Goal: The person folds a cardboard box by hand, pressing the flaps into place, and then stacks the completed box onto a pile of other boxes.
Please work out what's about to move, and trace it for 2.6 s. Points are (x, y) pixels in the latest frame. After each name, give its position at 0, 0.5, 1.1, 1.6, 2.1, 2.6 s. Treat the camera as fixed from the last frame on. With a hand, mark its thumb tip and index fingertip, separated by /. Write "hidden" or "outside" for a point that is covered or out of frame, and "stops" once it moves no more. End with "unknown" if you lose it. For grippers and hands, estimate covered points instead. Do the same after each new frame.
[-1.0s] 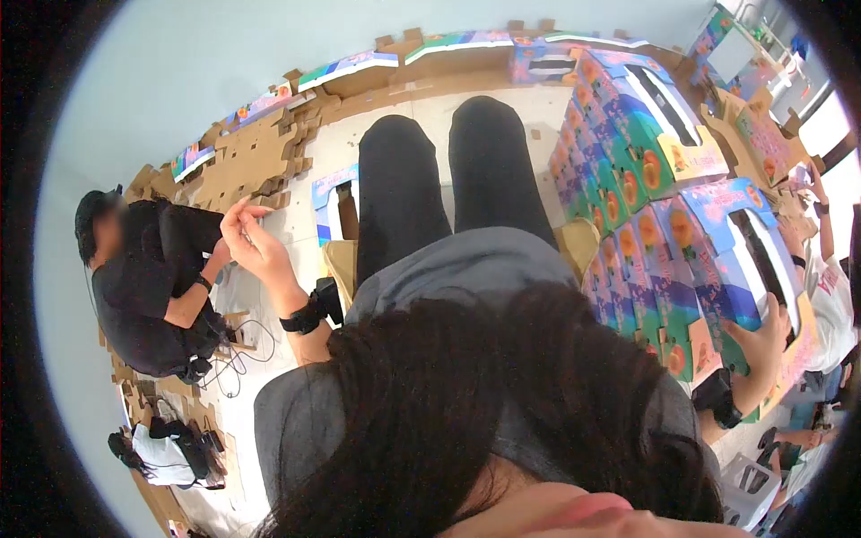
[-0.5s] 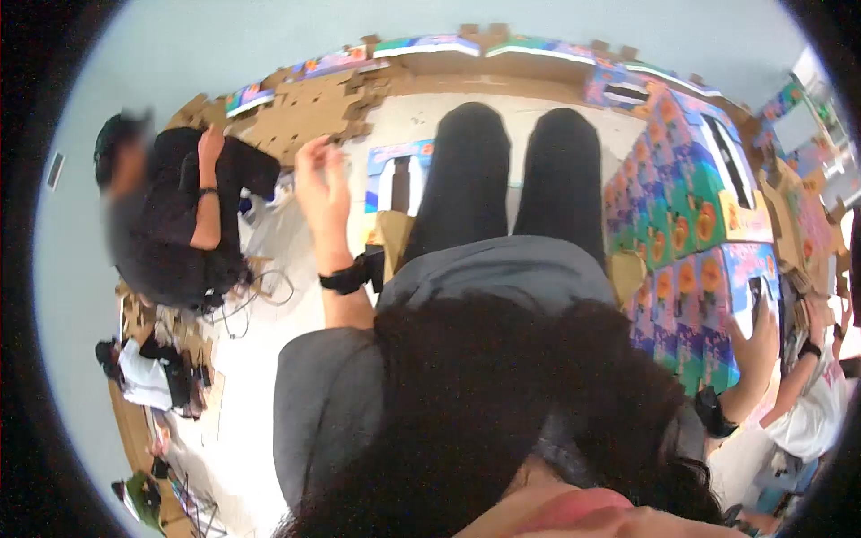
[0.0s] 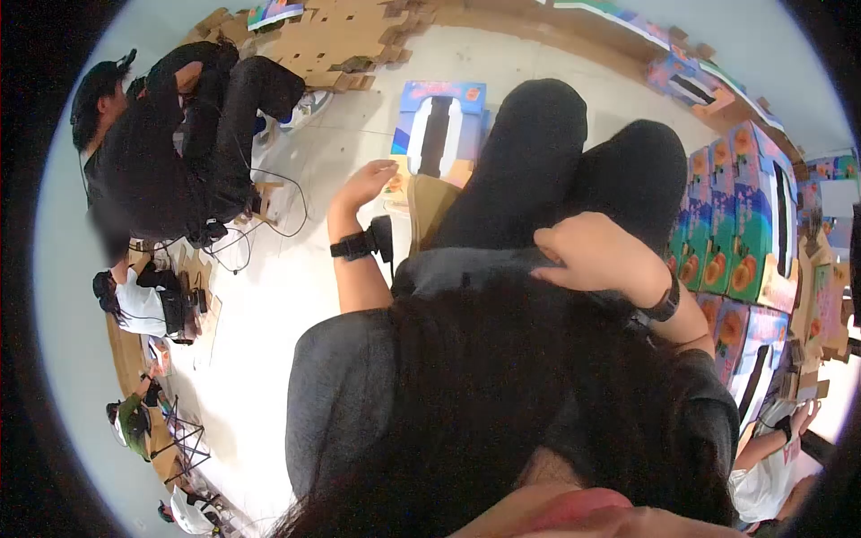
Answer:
colorful peach-print cardboard box: (437, 137) (437, 137) (432, 136) (445, 48) (638, 84) (664, 127)
left hand: (394, 167)/(391, 163) (430, 170)/(424, 166) (443, 148)/(433, 161) (417, 75)/(414, 92) (586, 93)/(555, 94) (616, 161)/(605, 159)
right hand: (539, 274)/(560, 256) (553, 245)/(572, 240) (554, 248)/(573, 247) (559, 236)/(582, 236) (713, 206)/(727, 216) (663, 185)/(684, 208)

